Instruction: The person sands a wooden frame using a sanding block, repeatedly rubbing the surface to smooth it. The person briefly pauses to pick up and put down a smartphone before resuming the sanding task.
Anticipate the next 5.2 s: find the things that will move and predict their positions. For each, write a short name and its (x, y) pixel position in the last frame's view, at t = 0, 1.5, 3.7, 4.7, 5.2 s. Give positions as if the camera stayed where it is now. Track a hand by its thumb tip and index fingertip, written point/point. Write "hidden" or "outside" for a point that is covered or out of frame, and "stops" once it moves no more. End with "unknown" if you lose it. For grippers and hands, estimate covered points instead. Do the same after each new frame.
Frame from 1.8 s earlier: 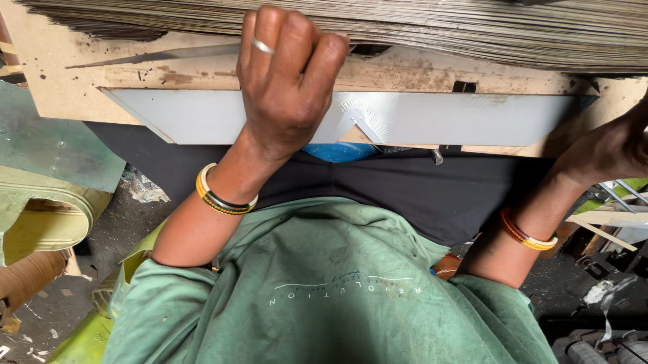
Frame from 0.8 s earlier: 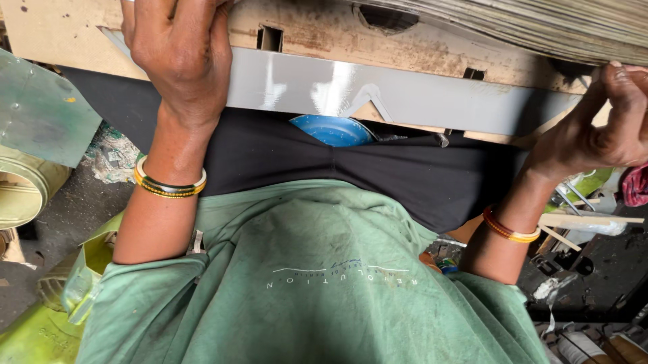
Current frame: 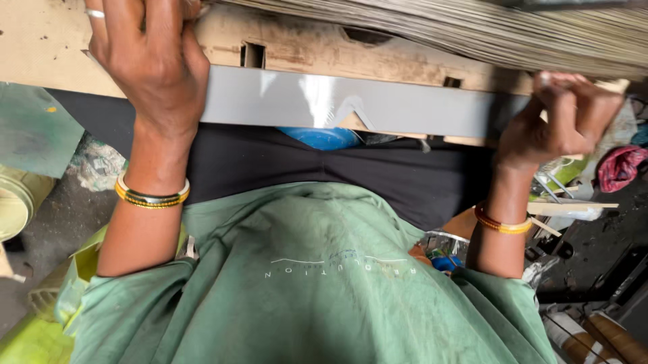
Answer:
thin grey notched metal strip: (353, 95) (352, 89) (371, 73) (411, 74) (350, 73)
left hand: (174, 17)/(174, 12) (334, 111)/(333, 61) unknown
right hand: (544, 65)/(540, 86) (371, 113)/(390, 73) (392, 79)/(398, 73) (427, 96)/(436, 81) (390, 92)/(399, 76)

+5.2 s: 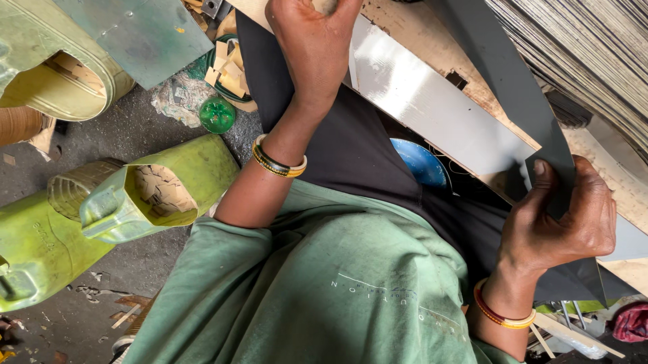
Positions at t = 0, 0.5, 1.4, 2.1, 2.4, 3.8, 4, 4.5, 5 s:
thin grey notched metal strip: (555, 150) (560, 138) (593, 135) (591, 129) (594, 125) hidden hidden hidden hidden
thin grey notched metal strip: (509, 157) (509, 157) (509, 157) (509, 157) (509, 157) (509, 157) (509, 157) (511, 159) (525, 167)
left hand: outside/(331, 6) outside/(336, 3) outside (546, 107)/(582, 99) (557, 89)/(562, 102) (425, 43)/(460, 41) (435, 37)/(463, 37) (480, 170)/(513, 127) (483, 178)/(527, 140)
right hand: (542, 176)/(570, 169) (547, 160)/(567, 158) (609, 150)/(631, 144) (638, 161)/(642, 178) (630, 139)/(629, 164) outside/(643, 199) outside/(647, 202) (498, 188)/(548, 162) (508, 193)/(566, 182)

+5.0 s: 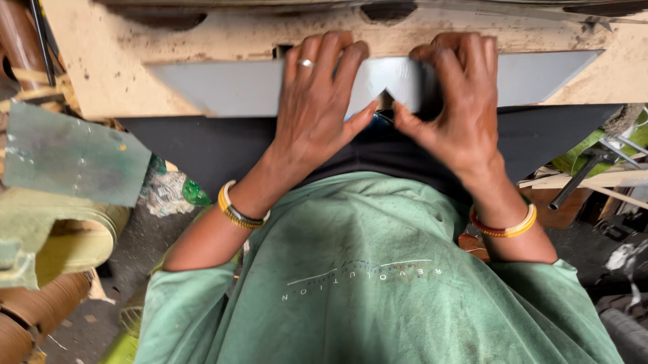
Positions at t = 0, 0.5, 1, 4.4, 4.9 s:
thin grey notched metal strip: (387, 76) (419, 79) (423, 71) outside (414, 2)
left hand: (371, 106)/(364, 55) (350, 94)/(368, 78) (359, 77)/(376, 58) unknown
right hand: (395, 105)/(423, 65) (534, 102)/(541, 84) unknown

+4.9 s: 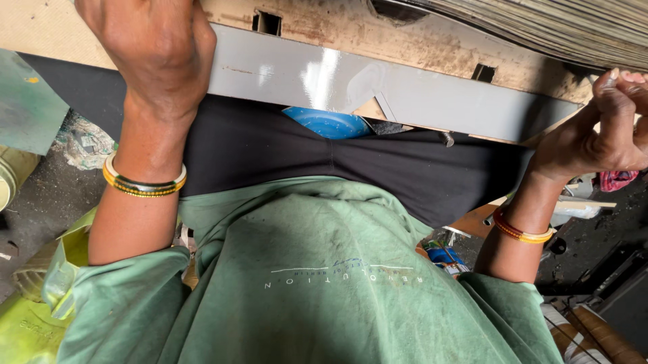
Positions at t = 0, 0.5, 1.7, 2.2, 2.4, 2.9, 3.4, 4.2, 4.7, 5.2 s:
thin grey notched metal strip: (415, 7) (432, 5) hidden hidden hidden hidden hidden hidden hidden hidden
thin grey notched metal strip: (376, 81) (376, 81) (399, 90) (379, 71) (417, 50) (492, 51) (482, 56) (422, 43) (416, 33) (454, 14)
left hand: (162, 10)/outside outside (354, 97)/(371, 78) outside unknown
right hand: (616, 64)/(605, 76) (601, 70)/(595, 74) (410, 111)/(434, 99) (399, 73)/(396, 66) (405, 58)/(399, 52) (478, 85)/(485, 74) (476, 93)/(485, 89) (408, 62)/(412, 52) (416, 41)/(415, 31) (497, 31)/(500, 32)

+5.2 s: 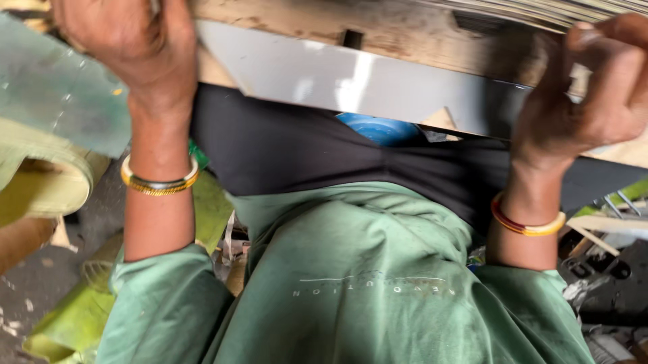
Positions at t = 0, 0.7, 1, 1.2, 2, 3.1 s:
thin grey notched metal strip: (447, 92) (447, 92) (447, 92) (447, 92) (444, 82) (464, 101)
left hand: outside/(148, 7) outside outside outside (419, 119)/(429, 56) (434, 108)/(465, 93)
right hand: (576, 39)/(581, 41) (568, 34)/(572, 29) (577, 33)/(576, 58) (583, 47)/(582, 60) (453, 122)/(489, 76) outside

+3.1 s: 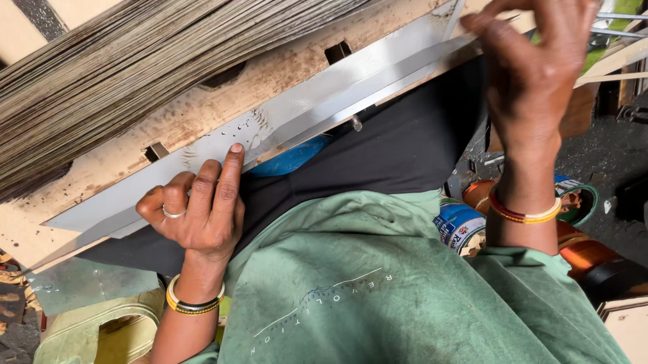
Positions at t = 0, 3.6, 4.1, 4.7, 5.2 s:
thin grey notched metal strip: (268, 129) hidden (261, 34) hidden hidden
thin grey notched metal strip: (304, 134) (304, 134) (304, 134) (304, 134) (267, 101)

